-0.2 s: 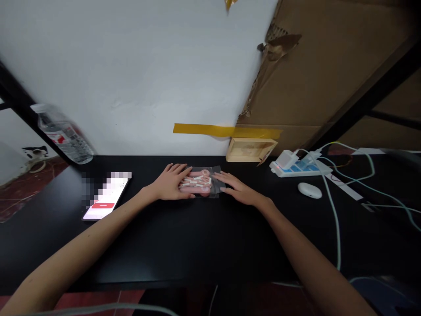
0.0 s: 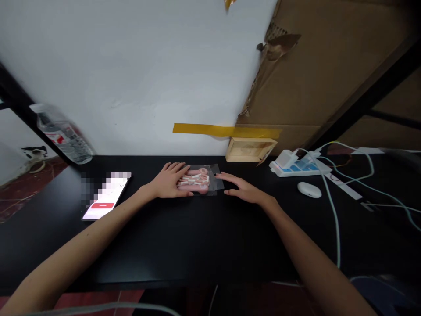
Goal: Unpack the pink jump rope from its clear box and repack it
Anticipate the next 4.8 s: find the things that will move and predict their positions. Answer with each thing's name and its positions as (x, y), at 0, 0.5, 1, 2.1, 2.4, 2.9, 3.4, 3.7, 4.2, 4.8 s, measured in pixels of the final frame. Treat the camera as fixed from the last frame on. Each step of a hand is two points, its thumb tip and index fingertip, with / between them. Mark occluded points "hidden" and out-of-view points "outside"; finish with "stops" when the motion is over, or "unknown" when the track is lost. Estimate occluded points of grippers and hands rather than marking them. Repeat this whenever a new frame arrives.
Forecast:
clear plastic box: (192, 180) (192, 180) (193, 181) (191, 179) (192, 179) (201, 187) stops
left hand: (193, 196)/(192, 168) (193, 196)/(193, 168) (194, 197)/(194, 169) (195, 195)/(192, 169) (195, 192)/(194, 169) (195, 189)/(199, 176) (187, 194)/(187, 173) (187, 191)/(188, 173) stops
right hand: (221, 193)/(214, 176) (212, 190)/(211, 174) (219, 180)/(212, 170) (209, 190)/(207, 175) (208, 190)/(208, 173) (214, 181)/(212, 170) (220, 187)/(213, 172) (218, 188)/(211, 172) stops

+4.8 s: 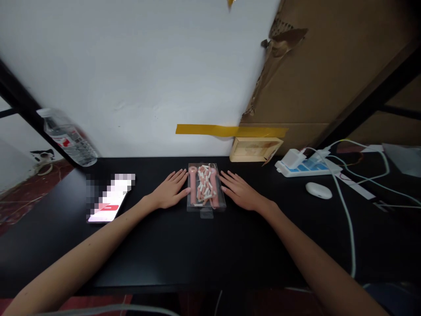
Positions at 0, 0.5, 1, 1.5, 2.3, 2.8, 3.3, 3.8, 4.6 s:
clear plastic box: (205, 187) (205, 187) (201, 187) (202, 178) (201, 181) (195, 180) (193, 183) (194, 185) (195, 186)
left hand: (190, 190)/(190, 174) (191, 189)/(190, 174) (187, 183)/(190, 173) (176, 168)/(180, 168) (189, 189)/(188, 170) (199, 185)/(199, 170) (201, 196)/(200, 174) (200, 197)/(202, 175) (203, 200)/(204, 178)
right hand: (221, 189)/(216, 176) (221, 189)/(216, 177) (218, 195)/(221, 168) (220, 184)/(221, 175) (217, 196)/(219, 172) (216, 199)/(218, 170) (217, 201)/(214, 179) (223, 194)/(219, 176) (217, 188)/(211, 185)

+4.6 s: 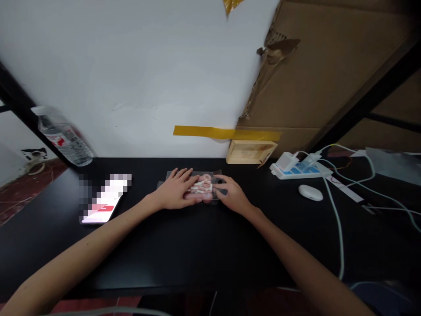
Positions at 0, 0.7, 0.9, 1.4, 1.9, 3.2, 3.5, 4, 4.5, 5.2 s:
pink jump rope: (199, 188) (214, 186) (211, 186) (211, 187) (224, 184) (212, 189) (201, 190) stops
clear plastic box: (192, 187) (194, 186) (192, 186) (191, 187) (191, 183) (192, 163) (188, 161) stops
left hand: (200, 201)/(201, 179) (197, 199)/(199, 175) (193, 198)/(197, 175) (192, 199)/(197, 175) (193, 195)/(194, 172) (175, 170)/(178, 165) (184, 173)/(186, 165) (199, 200)/(198, 178) (199, 200)/(197, 179) (197, 200)/(195, 178)
right hand: (214, 189)/(209, 186) (233, 183)/(230, 183) (231, 187)/(226, 172) (219, 198)/(211, 178) (229, 195)/(222, 177) (216, 203)/(210, 180) (204, 203)/(204, 176) (208, 206)/(207, 175) (210, 206)/(214, 171) (210, 205)/(212, 172)

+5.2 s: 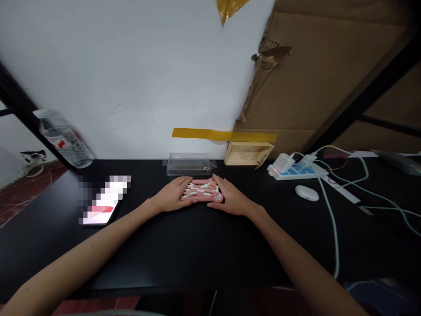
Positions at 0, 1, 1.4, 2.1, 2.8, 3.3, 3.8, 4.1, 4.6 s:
pink jump rope: (201, 190) (203, 186) (195, 184) (195, 184) (195, 187) stops
left hand: (195, 200)/(193, 179) (194, 192)/(197, 181) (202, 196)/(208, 192) (193, 181)/(213, 191) (192, 180)/(212, 190) (194, 181)/(216, 189) (194, 181)/(215, 189) (194, 182)/(216, 190) (194, 183)/(213, 192)
right hand: (208, 206)/(210, 174) (207, 197)/(209, 170) (203, 162)/(185, 166) (201, 159)/(181, 164) (200, 159)/(180, 165) (212, 151)/(181, 167) stops

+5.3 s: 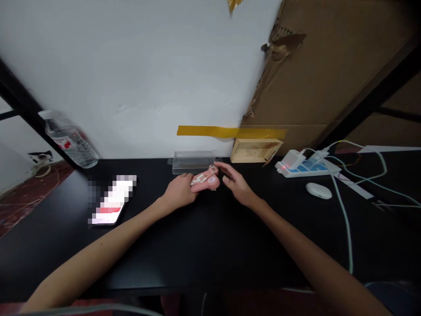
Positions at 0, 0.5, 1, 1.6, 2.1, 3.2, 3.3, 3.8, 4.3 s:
pink jump rope: (204, 181) (206, 190) (208, 192) (208, 193) (201, 193) (228, 188) (230, 187) (227, 187) (228, 183)
clear plastic box: (194, 162) (194, 162) (194, 162) (194, 162) (194, 162) (188, 171) (189, 171) (189, 179) (190, 182)
left hand: (203, 190)/(198, 183) (209, 199)/(206, 182) (205, 193)/(205, 182) (206, 192)/(208, 183) (193, 174)/(193, 161) (186, 179)/(180, 163) (189, 178)/(182, 161) (189, 191)/(191, 166) (188, 195)/(192, 169)
right hand: (222, 175)/(213, 163) (210, 200)/(208, 178) (209, 204)/(206, 180) (208, 208)/(204, 181) (210, 206)/(202, 185) (231, 200)/(222, 177) (233, 200)/(228, 172) (232, 200)/(225, 175) (230, 194)/(228, 174)

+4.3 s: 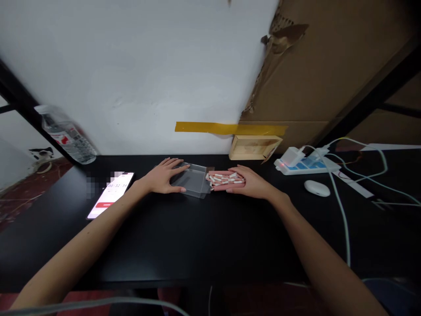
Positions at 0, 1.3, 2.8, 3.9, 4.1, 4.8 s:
pink jump rope: (226, 180) (223, 183) (212, 182) (207, 178) stops
left hand: (185, 192)/(190, 166) (188, 197)/(192, 167) (200, 197)/(196, 168) (192, 192)/(191, 165) unknown
right hand: (227, 190)/(225, 171) (225, 194)/(222, 174) (223, 174)/(220, 170) (223, 190)/(220, 167) (221, 193)/(218, 167) (222, 195)/(217, 169)

